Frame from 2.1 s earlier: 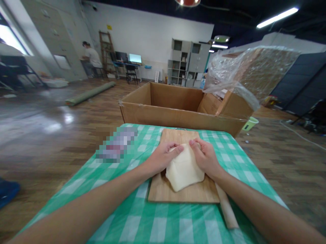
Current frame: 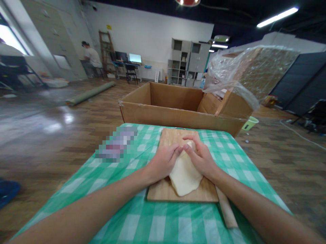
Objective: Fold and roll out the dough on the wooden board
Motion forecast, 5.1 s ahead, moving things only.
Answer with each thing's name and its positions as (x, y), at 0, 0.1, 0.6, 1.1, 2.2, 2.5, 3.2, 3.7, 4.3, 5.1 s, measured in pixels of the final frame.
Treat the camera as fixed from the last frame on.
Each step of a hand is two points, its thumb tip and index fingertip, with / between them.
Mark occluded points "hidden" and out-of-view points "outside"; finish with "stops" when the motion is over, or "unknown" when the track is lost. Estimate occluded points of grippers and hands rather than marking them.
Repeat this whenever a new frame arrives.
flat sheet of dough: (185, 172) (185, 173) (184, 174) (185, 172) (181, 179) (182, 171) (183, 169) (184, 167) (182, 163) (179, 162)
left hand: (183, 148)/(181, 158) (182, 147)/(181, 158) (182, 147)/(179, 158) (184, 150)/(179, 157) (180, 148)/(179, 159) (181, 145)/(184, 154) (184, 150)/(183, 158) (185, 148)/(183, 157) (180, 143)/(178, 152) (173, 138)/(172, 151)
right hand: (185, 145)/(184, 145) (182, 148)/(182, 149) (183, 146)/(185, 155) (182, 147)/(184, 153) (178, 155)/(179, 160) (184, 147)/(187, 158) (188, 144)/(187, 152) (193, 139)/(190, 147) (189, 139)/(190, 150) (189, 138)/(187, 149)

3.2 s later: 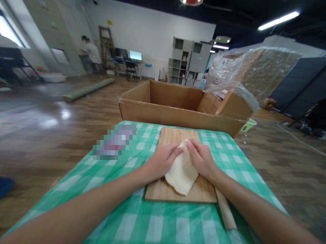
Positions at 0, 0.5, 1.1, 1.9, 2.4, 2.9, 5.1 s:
flat sheet of dough: (182, 169) (184, 167) (181, 163) (178, 161) (179, 170) (178, 169) (184, 160)
left hand: (184, 149)/(182, 158) (185, 148)/(183, 156) (179, 143)/(177, 152) (172, 137)/(171, 150) (179, 142)/(177, 151) (176, 140)/(174, 148) (180, 139)/(180, 146)
right hand: (188, 143)/(186, 151) (193, 139)/(189, 146) (189, 138)/(190, 150) (189, 138)/(186, 148) (181, 148)/(178, 153) (185, 143)/(187, 156) (194, 136)/(191, 147)

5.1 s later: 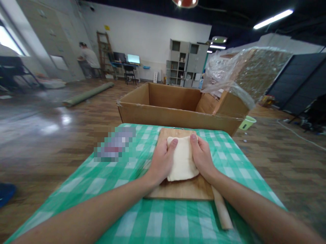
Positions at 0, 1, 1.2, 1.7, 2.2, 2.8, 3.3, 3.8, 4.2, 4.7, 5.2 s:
flat sheet of dough: (182, 159) (182, 163) (180, 164) (181, 159) (180, 158) (178, 156) (178, 158) (176, 154) (179, 150) stops
left hand: (178, 139)/(178, 146) (182, 142)/(184, 148) (179, 142)/(179, 148) (173, 137)/(175, 147) (170, 133)/(163, 153) (173, 135)/(172, 145) (178, 141)/(176, 146) (167, 132)/(169, 144) (172, 133)/(178, 140) (173, 137)/(173, 141) (169, 131)/(172, 147)
right hand: (192, 135)/(189, 146) (184, 142)/(181, 147) (183, 141)/(186, 154) (187, 137)/(190, 152) (190, 136)/(188, 151) (176, 152)/(175, 145) (178, 147)/(176, 147) (183, 140)/(177, 146) (186, 138)/(183, 143) (177, 144)/(180, 138) (191, 134)/(186, 147)

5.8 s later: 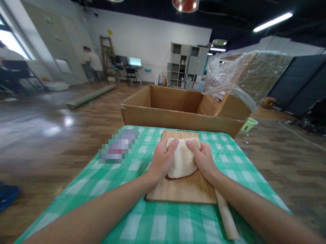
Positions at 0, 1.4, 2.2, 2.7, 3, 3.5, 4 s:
flat sheet of dough: (182, 159) (182, 162) (182, 149) (179, 148) (176, 145) (183, 141) (183, 159)
left hand: (177, 139)/(176, 150) (172, 133)/(175, 147) (171, 136)/(174, 144) (168, 132)/(169, 142) (166, 131)/(164, 131) (179, 134)/(175, 141) (173, 146)/(172, 150)
right hand: (188, 142)/(188, 151) (198, 136)/(193, 150) (186, 143)/(186, 139) (177, 155)/(180, 168) (181, 146)/(182, 146) (195, 132)/(197, 143) (190, 147)/(193, 150)

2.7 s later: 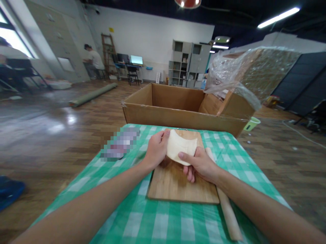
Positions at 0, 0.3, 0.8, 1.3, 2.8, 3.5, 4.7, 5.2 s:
flat sheet of dough: (181, 147) (177, 144) (185, 140) (185, 158) (182, 161) (184, 158) stops
wooden rolling pin: (221, 192) (221, 192) (221, 192) (221, 192) (221, 192) (221, 192) (186, 153) (191, 150)
left hand: (169, 130)/(171, 141) (168, 130)/(166, 129) (181, 133)/(177, 139) (175, 144)/(173, 149) (179, 172)/(186, 146) (174, 178)/(177, 145) (177, 143)/(175, 148) (177, 139)/(173, 140)
right hand: (178, 154)/(182, 167) (183, 145)/(183, 145) (197, 131)/(199, 142) (192, 146)/(194, 149) (181, 177)/(182, 144) (206, 152)/(217, 155) (189, 154)/(189, 152) (193, 146)/(190, 145)

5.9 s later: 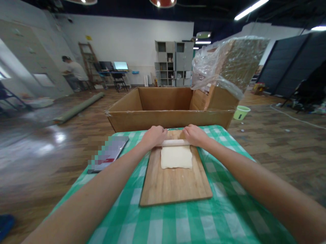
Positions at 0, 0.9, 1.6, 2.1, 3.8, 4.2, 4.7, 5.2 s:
wooden rolling pin: (175, 142) (171, 160) (171, 146) (172, 140) (173, 143) (173, 146) (173, 157) (174, 146)
left hand: (167, 130)/(163, 135) (168, 150)/(165, 149) (164, 138)/(160, 139) (161, 135)/(161, 135) (167, 137)/(166, 137) (168, 143)/(166, 143) (168, 165)/(165, 149) (168, 145)/(166, 142)
right hand: (184, 132)/(186, 136) (189, 160)/(189, 160) (177, 138)/(177, 140) unknown

